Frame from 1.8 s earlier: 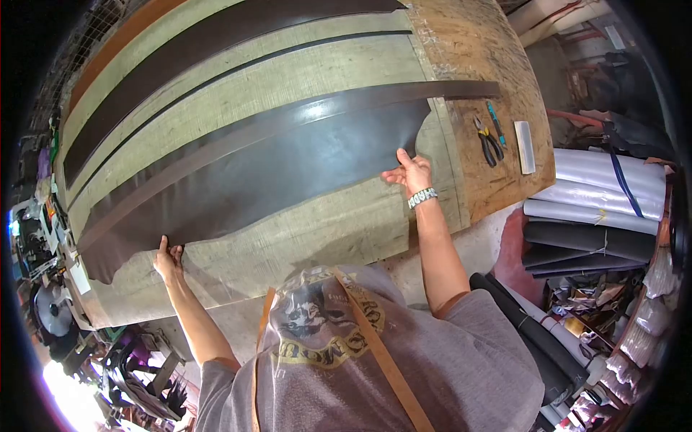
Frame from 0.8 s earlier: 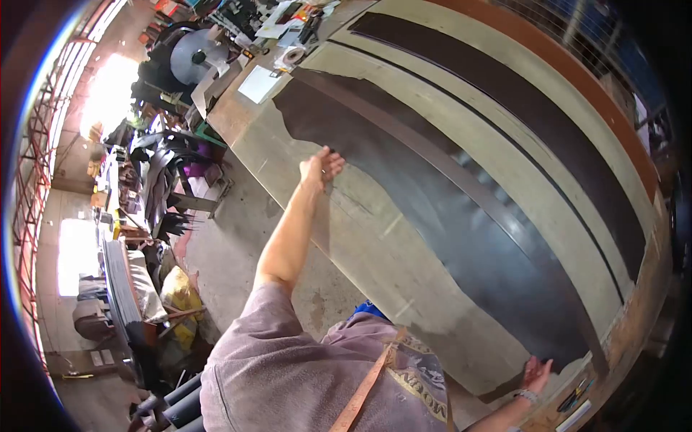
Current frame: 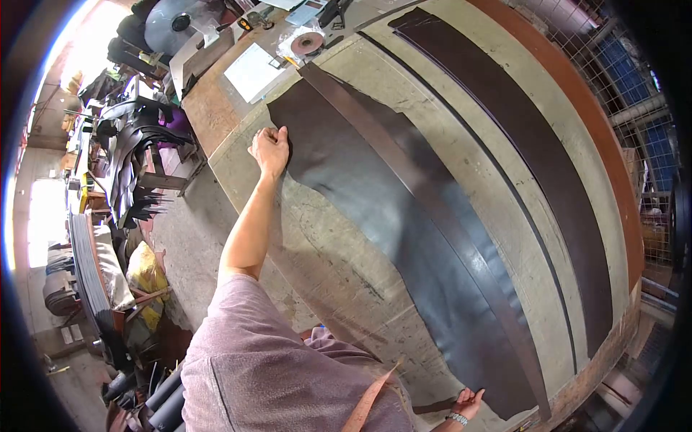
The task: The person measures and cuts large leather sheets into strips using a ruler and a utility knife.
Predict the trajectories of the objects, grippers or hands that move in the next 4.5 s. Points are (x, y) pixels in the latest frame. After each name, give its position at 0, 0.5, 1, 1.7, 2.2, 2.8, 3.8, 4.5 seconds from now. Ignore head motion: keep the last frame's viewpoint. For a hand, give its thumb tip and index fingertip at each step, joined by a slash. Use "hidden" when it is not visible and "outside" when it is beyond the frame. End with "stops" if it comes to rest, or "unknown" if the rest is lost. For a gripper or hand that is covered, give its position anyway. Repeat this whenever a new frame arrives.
large dark leather sheet: (416, 227) (417, 239) (449, 288) (448, 280) (439, 270) (409, 227) (503, 368) (425, 209)
left hand: (285, 129)/(278, 139) (283, 127)/(275, 137) (297, 146)/(295, 149) (346, 196)/(333, 199) (330, 196)/(320, 198) (337, 109)/(299, 88) (501, 329)/(516, 309) (533, 407)/(545, 392)
right hand: (487, 389)/(476, 388) (486, 390)/(474, 399) (478, 381)/(469, 379) (476, 376)/(469, 380) (471, 381)/(463, 384) (494, 355)/(512, 364) (512, 406)/(523, 405) outside

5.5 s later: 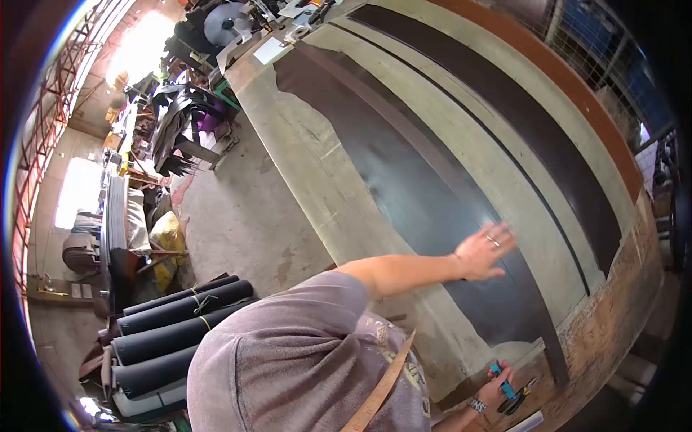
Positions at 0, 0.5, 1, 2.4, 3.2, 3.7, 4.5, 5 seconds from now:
teal utility knife: (503, 381) (510, 359) (396, 49) (342, 39) (408, 84) (467, 140) hidden hidden
left hand: (502, 272)/(513, 240) (356, 84)/(342, 69) (314, 59)/(300, 48) (320, 62)/(301, 48) (369, 104)/(345, 82) (373, 107)/(344, 82) (468, 209)/(432, 165) (506, 270)/(485, 230)
right hand: (510, 367)/(502, 362) (501, 315)/(500, 320) (338, 36)/(345, 45) (311, 45)/(316, 46) (339, 61)/(344, 63) (409, 119)/(414, 118) (454, 161)/(459, 160) (518, 251)/(519, 246)

